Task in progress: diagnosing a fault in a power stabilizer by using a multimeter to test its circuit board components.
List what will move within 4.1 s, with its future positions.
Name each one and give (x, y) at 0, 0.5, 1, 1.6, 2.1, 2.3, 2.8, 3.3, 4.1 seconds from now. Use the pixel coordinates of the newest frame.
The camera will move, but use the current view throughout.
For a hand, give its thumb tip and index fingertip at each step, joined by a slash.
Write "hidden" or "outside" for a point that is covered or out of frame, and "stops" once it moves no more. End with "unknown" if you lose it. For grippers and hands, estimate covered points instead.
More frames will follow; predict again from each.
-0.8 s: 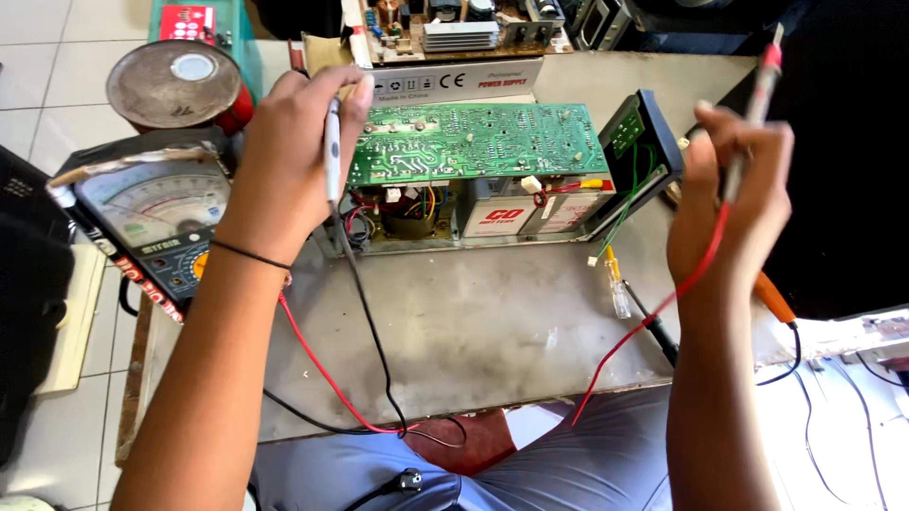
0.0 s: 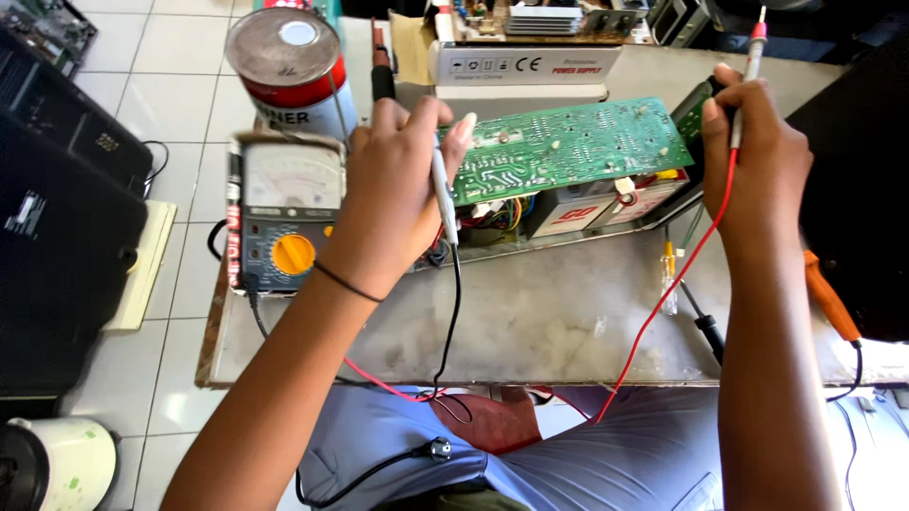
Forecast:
analog multimeter: (290, 216) (290, 216) (171, 179) (285, 160) (281, 176) (269, 177) (291, 169) (282, 167) (282, 167)
grey test probe with black lead: (443, 192) (281, 219) (174, 263) (274, 230) (273, 239) (212, 257) (256, 270) (355, 306) (441, 329)
red-tipped test probe with red lead: (747, 82) (737, 83) (771, 101) (763, 91) (755, 93) (754, 92) (762, 86) (800, 123) (783, 147)
open power stabilizer with green circuit board: (568, 170) (547, 177) (555, 178) (561, 176) (561, 173) (560, 173) (555, 177) (552, 180) (558, 189)
left hand: (467, 133)/(446, 132) (267, 189)/(224, 211) (133, 173)/(139, 215) (228, 159)/(229, 188) (227, 185)/(215, 195) (200, 189)/(187, 215) (282, 242)/(218, 237) (356, 222)/(347, 223) (410, 249)/(402, 251)
right hand: (709, 106)/(718, 111) (700, 110)/(709, 113) (740, 126)/(734, 129) (735, 107)/(734, 112) (728, 102)/(726, 108) (721, 106)/(725, 108) (731, 103)/(732, 101) (769, 113)/(771, 126) (749, 116)/(767, 144)

